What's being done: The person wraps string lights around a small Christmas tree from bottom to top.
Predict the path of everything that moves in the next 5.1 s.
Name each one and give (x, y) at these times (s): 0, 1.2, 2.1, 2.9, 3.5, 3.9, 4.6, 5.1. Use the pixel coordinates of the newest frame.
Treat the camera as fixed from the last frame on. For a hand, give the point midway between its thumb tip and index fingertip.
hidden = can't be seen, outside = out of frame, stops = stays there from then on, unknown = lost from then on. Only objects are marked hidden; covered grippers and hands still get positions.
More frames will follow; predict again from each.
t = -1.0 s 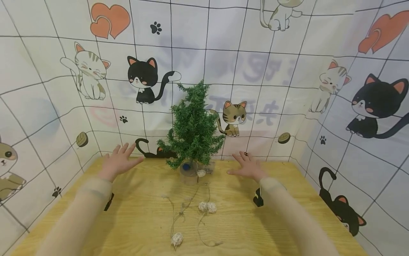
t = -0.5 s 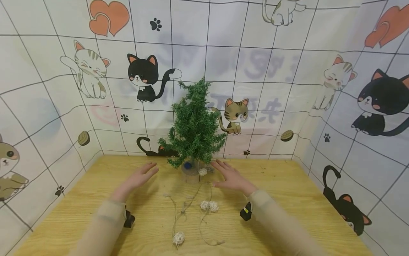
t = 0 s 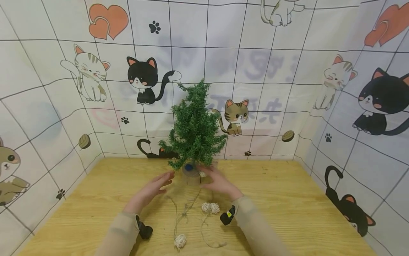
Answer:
string lights with white woven balls: (194, 209) (192, 209) (189, 206) (191, 209) (204, 193) (212, 178) (207, 175) (218, 174)
left hand: (174, 174) (187, 189) (187, 183) (190, 178) (175, 157) (174, 156) (168, 152) (188, 174)
right hand: (201, 176) (199, 177) (194, 176) (181, 198) (204, 196) (218, 185) (231, 181) (227, 165)

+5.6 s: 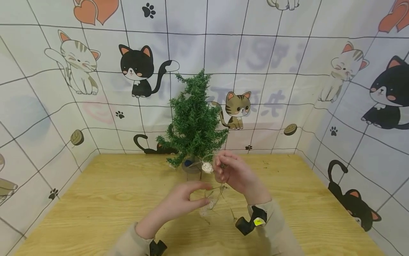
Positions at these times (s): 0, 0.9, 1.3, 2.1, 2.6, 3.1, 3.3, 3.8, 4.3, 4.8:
string lights with white woven balls: (208, 171) (201, 181) (185, 184) (174, 188) (191, 208) (170, 231) (169, 216) (162, 194) (149, 189) (138, 179)
left hand: (213, 194) (186, 184) (157, 164) (125, 181) (158, 185) (178, 210) (178, 194) (161, 168) (152, 152) (143, 134)

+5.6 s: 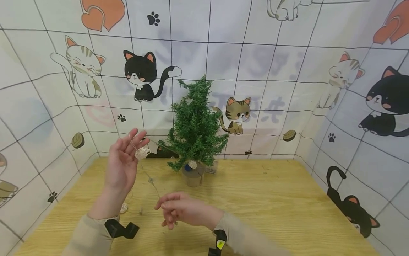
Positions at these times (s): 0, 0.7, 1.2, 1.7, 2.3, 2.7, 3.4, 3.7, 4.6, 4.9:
string lights with white woven balls: (150, 181) (189, 162) (204, 127) (208, 106) (207, 97) (207, 78) (199, 67) (204, 73) (248, 102) (250, 122)
left hand: (132, 132) (132, 126) (156, 125) (167, 128) (160, 112) (160, 103) (163, 102) (159, 110) (169, 125) (169, 136)
right hand: (159, 208) (209, 177) (240, 134) (241, 109) (242, 102) (242, 76) (227, 56) (229, 66) (261, 94) (258, 106)

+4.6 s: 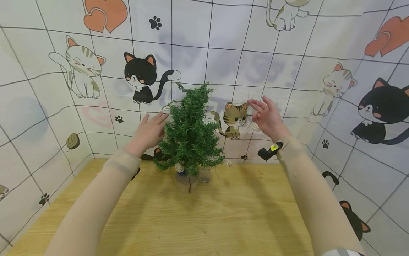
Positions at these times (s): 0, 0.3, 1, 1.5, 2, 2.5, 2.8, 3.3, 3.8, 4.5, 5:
string lights with white woven balls: (246, 107) (248, 126) (257, 155) (252, 175) (254, 174) (251, 181) (256, 182) (256, 184) (253, 186) (234, 183) (225, 174)
left hand: (168, 127) (167, 138) (160, 141) (208, 185) (249, 189) (245, 202) (253, 207) (259, 212) (251, 215) (229, 210) (216, 200)
right hand: (260, 99) (256, 111) (272, 135) (266, 138) (261, 139) (261, 143) (261, 148) (256, 154) (252, 154) (243, 159) (241, 151)

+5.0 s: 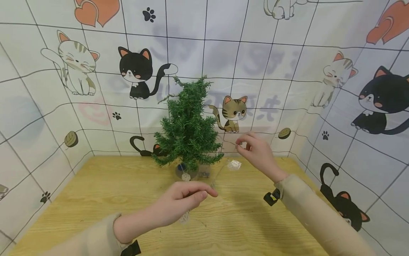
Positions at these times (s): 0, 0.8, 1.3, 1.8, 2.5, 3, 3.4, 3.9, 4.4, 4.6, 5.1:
string lights with white woven balls: (224, 169) (213, 165) (192, 159) (183, 170) (178, 164) (188, 160) (185, 159) (190, 138) (175, 122) (168, 129) (161, 137)
left hand: (215, 196) (194, 189) (164, 177) (161, 182) (154, 171) (171, 165) (170, 155) (184, 127) (175, 109) (165, 117) (155, 130)
right hand: (240, 146) (235, 139) (221, 143) (210, 154) (200, 176) (151, 181) (149, 180) (154, 179) (164, 175) (165, 179) (161, 190)

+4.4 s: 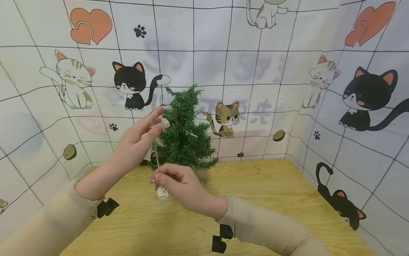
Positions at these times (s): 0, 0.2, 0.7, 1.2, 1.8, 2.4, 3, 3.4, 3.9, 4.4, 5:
string lights with white woven balls: (165, 128) (159, 135) (152, 144) (151, 152) (156, 156) (165, 127) (169, 107) (165, 100) (159, 91) (161, 96) (161, 98)
left hand: (164, 117) (155, 124) (146, 137) (143, 146) (142, 148) (145, 126) (149, 115) (148, 113) (150, 106) (150, 109) (152, 111)
right hand: (156, 179) (157, 184) (154, 194) (159, 186) (169, 177) (191, 128) (198, 98) (191, 80) (189, 72) (190, 76) (191, 77)

